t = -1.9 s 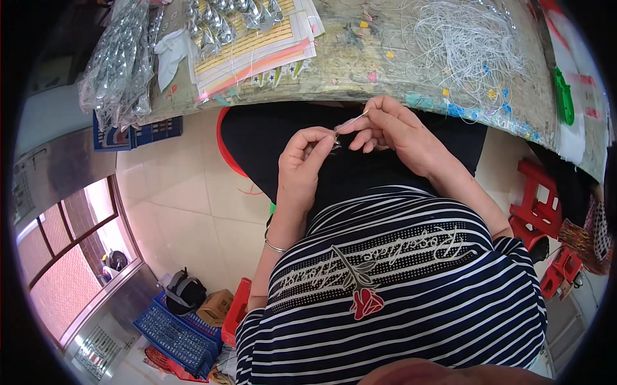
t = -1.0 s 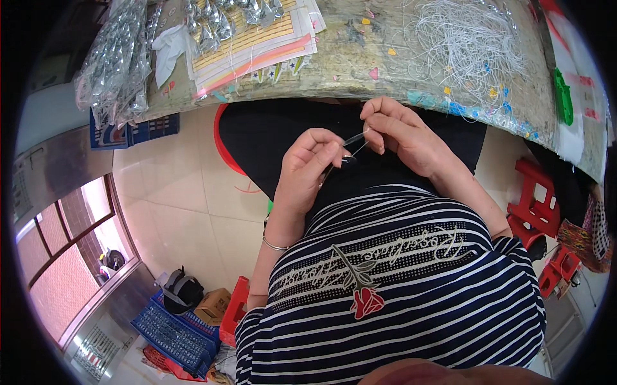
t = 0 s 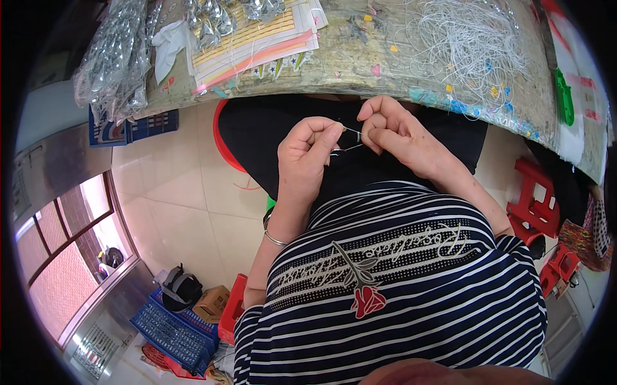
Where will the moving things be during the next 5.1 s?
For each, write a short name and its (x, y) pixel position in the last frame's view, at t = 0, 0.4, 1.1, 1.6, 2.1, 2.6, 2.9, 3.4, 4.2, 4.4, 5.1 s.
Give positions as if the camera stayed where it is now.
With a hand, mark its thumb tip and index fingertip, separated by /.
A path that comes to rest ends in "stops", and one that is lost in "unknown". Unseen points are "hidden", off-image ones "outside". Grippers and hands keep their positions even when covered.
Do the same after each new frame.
twisted silver metal strip: (334, 153) (332, 152) (330, 152) (335, 157) (336, 159) (344, 162) (270, 215) (271, 212) (271, 211) (271, 212) (347, 149)
white string: (355, 133) (354, 132) (352, 133) (351, 131) (351, 127) (360, 127) (358, 127) (362, 125) (361, 128) (362, 124) (386, 120)
left hand: (335, 129)/(338, 128) (332, 128)/(334, 125) (329, 126)/(330, 124) (336, 130)/(338, 129) (338, 132)/(340, 131) (356, 139)/(356, 130) (354, 137)/(358, 134) (352, 133)/(360, 132) (354, 131)/(356, 129) (354, 133)/(357, 130) (353, 159)/(357, 140)
right hand: (372, 135)/(361, 118) (372, 138)/(362, 121) (366, 138)/(360, 122) (356, 138)/(354, 127) (363, 121)/(359, 125) (366, 118)/(363, 122) (366, 120)/(363, 124) (368, 119)/(365, 122) (365, 120)/(368, 120) (370, 113)/(372, 115) (408, 74)/(404, 83)

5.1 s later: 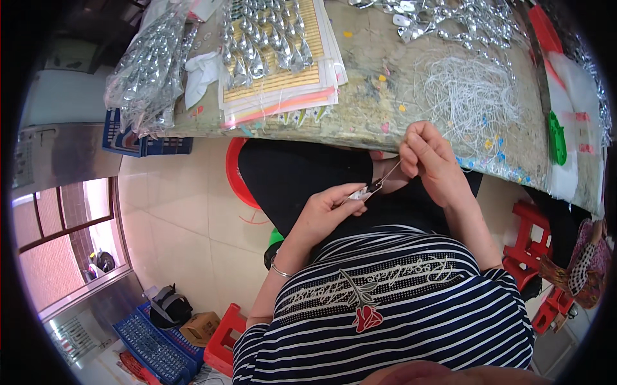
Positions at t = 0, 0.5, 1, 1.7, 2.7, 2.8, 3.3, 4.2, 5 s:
twisted silver metal strip: (357, 195) (353, 168) (352, 68) (349, 67) (346, 66) (346, 66) (366, 73) (543, 109) (536, 128)
twisted silver metal strip: hidden hidden hidden outside (365, 108) (330, 109) (266, 145) (338, 151) (382, 158)
left hand: (359, 204)/(364, 187) (336, 194)/(342, 188) (351, 116)/(348, 102) (357, 120)/(349, 93) (376, 147)/(375, 123) (342, 135)/(346, 126) (277, 157)/(280, 150) (342, 170)/(342, 152) (377, 172)/(385, 168)
right hand: (412, 133)/(408, 141) (465, 78)/(453, 78) (418, 47)/(405, 31) outside (359, 22)/(353, 29) (354, 27)/(354, 30) (340, 44)/(350, 41) (538, 123)/(542, 113) (397, 138)/(389, 141)

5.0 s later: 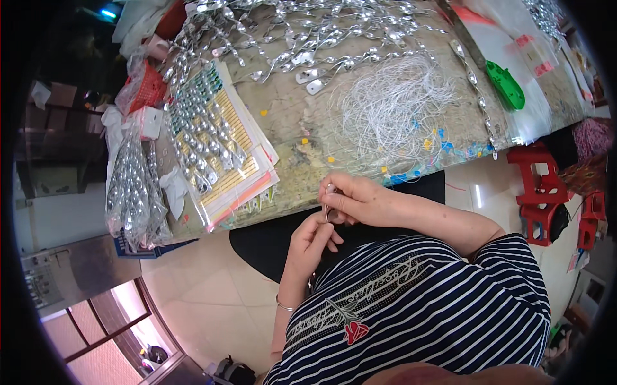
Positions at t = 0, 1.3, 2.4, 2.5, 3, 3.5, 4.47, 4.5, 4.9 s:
twisted silver metal strip: (326, 214) (283, 204) (282, 199) (286, 198) (290, 202) (291, 200) (294, 197) (296, 196) (299, 202)
white string: hidden hidden hidden hidden hidden hidden (345, 162) (343, 167) (325, 186)
left hand: (329, 224)/(337, 216) (291, 205)/(295, 196) (290, 204)/(293, 194) (293, 204)/(296, 195) (298, 208)/(301, 199) unknown
right hand: (326, 197)/(323, 200) (299, 190)/(303, 192) (360, 118)/(353, 123) (356, 129)/(353, 130) (341, 162)/(340, 154) (346, 162)/(343, 153) (355, 154)/(355, 158) (348, 163)/(350, 166) (336, 176)/(338, 178)

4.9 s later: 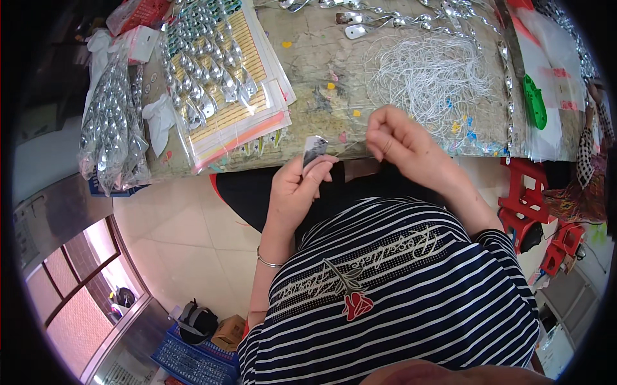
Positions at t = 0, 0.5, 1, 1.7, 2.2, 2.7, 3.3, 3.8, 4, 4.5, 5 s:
twisted silver metal strip: (313, 154) (293, 145) (308, 147) (319, 136) (319, 137) (318, 138) (325, 141) (329, 152) (329, 155) (263, 231) (295, 194)
white string: (353, 144) (350, 130) (328, 153) (337, 123) (337, 123) (334, 125) (332, 129) (331, 144) (335, 146) (320, 164) (328, 177)
left hand: (326, 165)/(331, 161) (308, 153)/(312, 150) (320, 158)/(323, 155) (322, 153)/(325, 136) (324, 154)/(325, 139) (324, 157)/(322, 136) (325, 156)/(325, 133) (333, 166)/(330, 138) (331, 170)/(330, 144) (327, 171)/(333, 160) (292, 192)/(299, 187)
right hand: (369, 137)/(369, 139) (386, 112)/(384, 106) (338, 155)/(337, 152) (351, 127)/(352, 128) (351, 126)/(352, 127) (350, 128)/(351, 129) (342, 138)/(344, 137) (335, 144)/(335, 134) (340, 139)/(337, 136) (327, 165)/(324, 161) (363, 166)/(363, 161)

